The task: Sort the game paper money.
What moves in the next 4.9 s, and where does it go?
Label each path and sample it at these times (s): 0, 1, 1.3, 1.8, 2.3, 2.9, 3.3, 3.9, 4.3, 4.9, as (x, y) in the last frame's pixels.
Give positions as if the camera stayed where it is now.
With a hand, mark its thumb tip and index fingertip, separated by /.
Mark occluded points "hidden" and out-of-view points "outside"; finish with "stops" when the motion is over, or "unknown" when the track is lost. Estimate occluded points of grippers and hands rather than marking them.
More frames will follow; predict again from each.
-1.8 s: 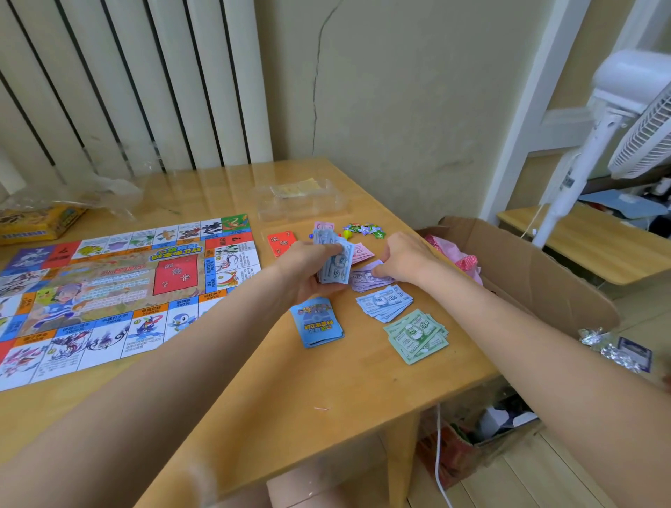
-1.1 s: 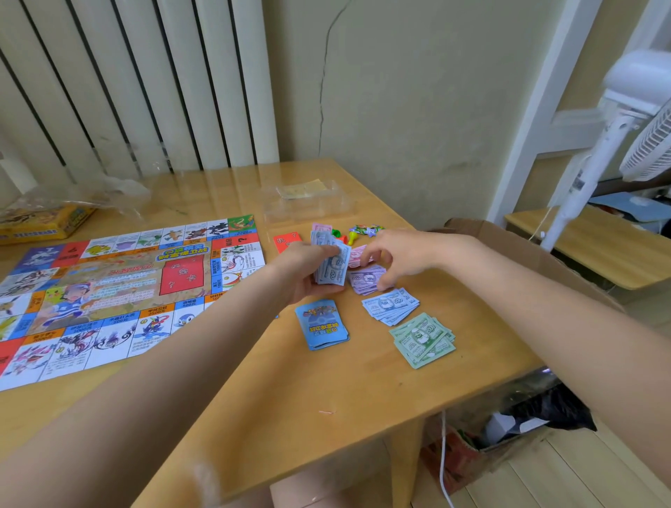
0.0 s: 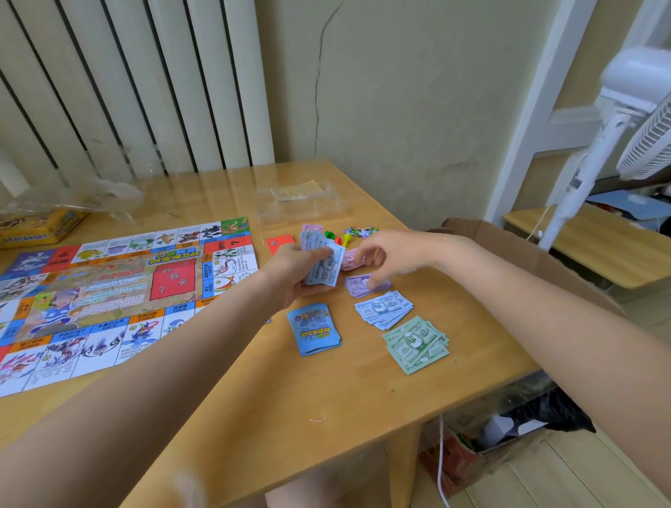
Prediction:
mixed stack of play money: (322, 258) (329, 246) (327, 243) (326, 248) (337, 277) (348, 295) (347, 295) (339, 275) (338, 252) (323, 245)
blue play money: (326, 265) (347, 258) (357, 255) (357, 257) (382, 300) (385, 309) stops
purple play money: hidden hidden hidden hidden (337, 287) (349, 307) (348, 306) (341, 285) (354, 273) (347, 269)
left hand: (333, 252)/(330, 254) (344, 254)/(350, 250) (339, 246)/(348, 244) (339, 253)/(348, 250) (341, 284)/(349, 283) (354, 303)/(359, 301) (352, 302)/(358, 300) (347, 280)/(346, 277) (347, 263)/(360, 262) (343, 262)/(349, 257)
right hand: (364, 284)/(355, 267) (354, 248)/(355, 238) (357, 250)/(363, 247) (356, 249)/(362, 248) (382, 284)/(396, 293) (387, 302)/(392, 291) (405, 314)/(370, 287) (391, 307)/(384, 287) (366, 266)/(371, 266) (355, 263)/(366, 265)

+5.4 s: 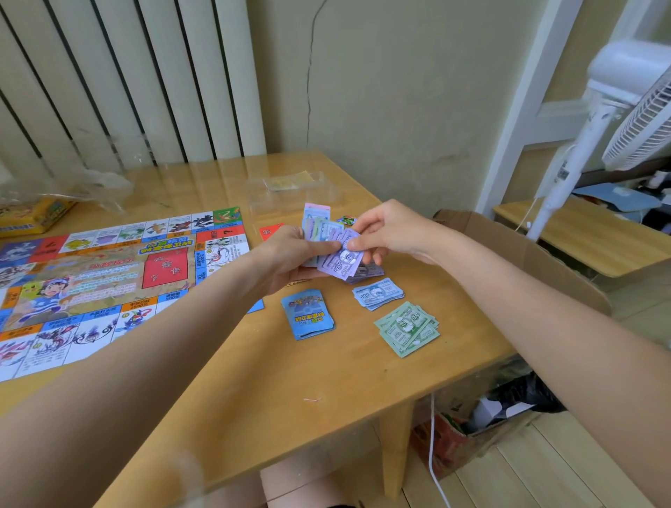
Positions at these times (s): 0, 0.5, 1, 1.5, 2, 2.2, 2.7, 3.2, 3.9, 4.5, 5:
mixed stack of play money: (317, 229) (315, 224) (323, 253) (319, 250) (309, 233) (318, 233) (317, 236) (336, 260) (324, 240) (351, 263) (349, 270)
purple play money: (342, 253) (348, 241) (362, 269) (359, 268) (368, 269) stops
blue play money: hidden hidden (326, 259) (322, 256) (316, 241) (332, 253) (348, 261) (377, 294) stops
green play money: hidden hidden hidden hidden hidden hidden (331, 245) (344, 269) (352, 263) (384, 292) (396, 321)
left hand: (339, 247)/(344, 244) (328, 230)/(328, 228) (334, 258)/(334, 257) (332, 255)/(329, 257) (325, 236)/(317, 237) (340, 245)/(332, 247) (331, 251)/(338, 247) (343, 272)/(351, 271) (339, 260)/(346, 258) (371, 292)/(376, 286) (369, 276)/(366, 285)
right hand: (349, 250)/(348, 238) (362, 239)/(366, 234) (368, 264)/(391, 259) (367, 277)/(352, 255) (347, 249)/(346, 235) (331, 230)/(332, 227) (353, 251)/(343, 236) (385, 295)/(391, 282) (360, 260)/(361, 248) (378, 285)/(389, 282) (390, 310)/(413, 316)

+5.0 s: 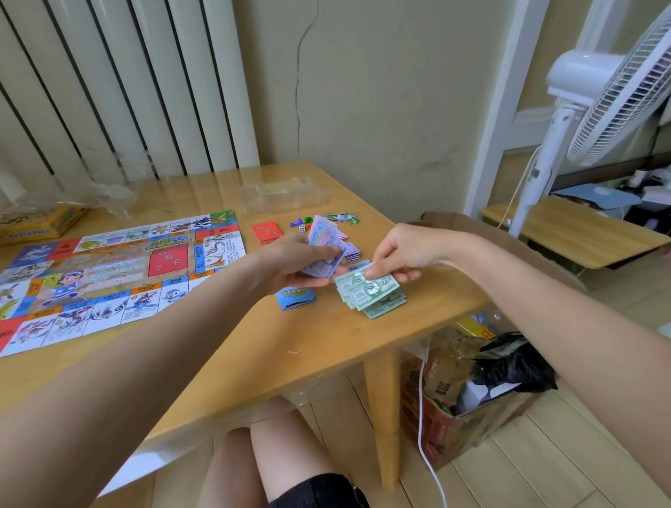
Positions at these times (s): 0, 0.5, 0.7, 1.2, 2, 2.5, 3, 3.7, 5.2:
mixed stack of play money: (325, 247) (332, 275) (335, 274) (331, 273) (294, 228) (295, 216) (285, 224) (303, 222) (288, 220)
green play money: (366, 287) (378, 298) stops
purple play money: (325, 256) (331, 282) (335, 281) (330, 280) (331, 236) (337, 253) stops
pink play money: hidden hidden hidden hidden (298, 237) (310, 231) (325, 237) hidden hidden
green play money: hidden hidden hidden hidden hidden hidden hidden (312, 236) (291, 230)
left hand: (342, 251)/(340, 259) (347, 283)/(348, 295) (351, 280)/(352, 292) (346, 279)/(346, 291) (302, 230)/(307, 238) (313, 226)/(311, 229) (285, 221)/(295, 228) (312, 230)/(314, 231) (298, 220)/(300, 228)
right hand: (361, 279)/(379, 282) (376, 303)/(376, 278) (386, 308)/(372, 279) (376, 303)/(370, 286) (334, 234)/(339, 226) (321, 223)/(325, 224) (339, 238)/(336, 238) (323, 236)/(314, 220) (335, 216)/(337, 220)

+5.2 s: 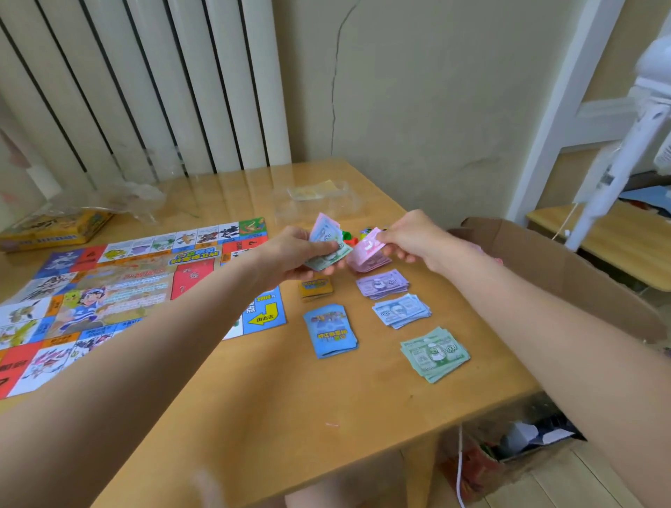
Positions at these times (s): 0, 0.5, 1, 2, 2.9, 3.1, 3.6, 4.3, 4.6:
mixed stack of play money: (327, 244) (332, 253) (344, 254) (334, 247) (327, 230) (323, 223) (343, 249) (355, 247) (338, 240)
pink play money: (367, 247) (368, 260) (374, 262) stops
blue play money: hidden hidden hidden (356, 261) (357, 252) (355, 240) (398, 290) (406, 311) (406, 311)
green play money: (329, 256) (335, 264) (347, 267) (338, 264) (332, 247) (331, 241) (344, 266) (365, 266) (371, 250)
purple play money: hidden hidden hidden hidden (335, 223) (332, 217) (351, 247) (347, 249) (346, 249)
left hand: (338, 244)/(340, 253) (344, 253)/(347, 263) (356, 260)/(355, 264) (345, 262)/(349, 257) (336, 248)/(336, 242) (335, 241)/(334, 234) (349, 267)/(348, 260) (364, 254)/(363, 263) (345, 252)/(346, 255)
right hand: (380, 238)/(383, 244) (377, 257)/(395, 250) (340, 242)/(348, 243) (359, 249)/(355, 243) (367, 243)/(365, 244) (363, 237)/(361, 235) (404, 284)/(401, 275) (374, 265)/(375, 249) (385, 246)/(380, 226)

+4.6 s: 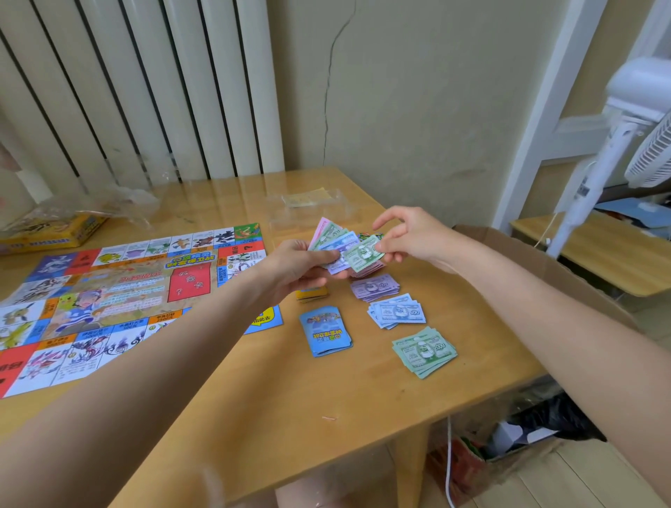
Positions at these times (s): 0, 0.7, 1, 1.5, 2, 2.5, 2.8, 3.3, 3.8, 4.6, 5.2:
mixed stack of play money: (333, 244) (336, 230) (340, 250) (350, 248) (363, 261) (366, 251) (366, 270) (357, 257) (356, 286) (359, 283) (360, 252)
green play money: (364, 253) (372, 266) (377, 285) (387, 282) (394, 289) (414, 290) (417, 348) (426, 351) stops
purple play money: (341, 252) (364, 249) (369, 272) (373, 272) (373, 289) (376, 284) stops
blue play money: hidden (344, 234) (347, 256) (353, 252) (366, 268) (369, 258) (370, 280) (376, 274) (392, 311) (395, 312) (400, 312)
green play money: hidden hidden hidden hidden hidden hidden hidden hidden (359, 292) (361, 290) (379, 277)
left hand: (340, 255)/(341, 258) (342, 242)/(342, 244) (343, 259)/(342, 260) (348, 258)/(347, 263) (361, 276)/(362, 279) (365, 267)/(364, 268) (371, 288)/(372, 292) (376, 278)/(374, 285) (360, 291)/(359, 304) (364, 287)/(361, 296) (369, 266)/(380, 282)
right hand: (378, 250)/(373, 231) (373, 252)/(384, 256) (374, 272)/(386, 271) (377, 266)/(388, 269) (385, 276)/(403, 282) (423, 283)/(417, 274) (423, 335)/(429, 327) (387, 275)/(398, 281) (405, 310)/(422, 302) (404, 321)/(388, 295) (384, 279)/(383, 265)

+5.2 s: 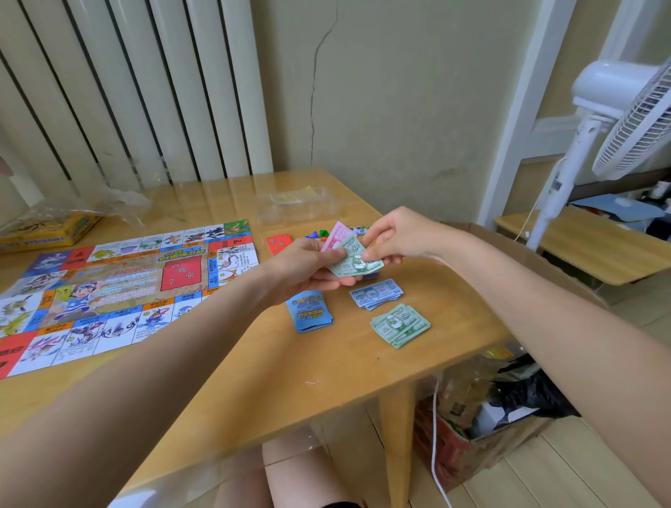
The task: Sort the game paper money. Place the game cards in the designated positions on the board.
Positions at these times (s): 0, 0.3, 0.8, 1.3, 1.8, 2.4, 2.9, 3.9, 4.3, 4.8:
mixed stack of play money: (339, 238) (363, 265) (355, 296) (341, 241) (344, 251) stops
green play money: (355, 259) (375, 291) (406, 328) stops
red game card deck: (280, 244) (280, 244) (280, 244) (280, 244) (280, 244) (280, 244) (280, 244) (282, 242) (271, 216) (201, 203)
left hand: (346, 250)/(356, 263) (370, 284)/(375, 301) (366, 295)/(365, 316) (338, 242)/(338, 252) (316, 247)/(328, 252) (343, 254)/(337, 246) (336, 249)/(331, 236) (266, 232)/(262, 235) (252, 209)/(260, 218) (183, 187)/(219, 204)
right hand: (361, 261)/(360, 249) (381, 291)/(394, 286) (405, 329)/(423, 307) (354, 235)/(346, 226) (354, 252)/(350, 245) (355, 255)/(337, 240) (352, 257)/(341, 240) (283, 257)/(274, 233) (265, 236)/(256, 213) (198, 226)/(188, 195)

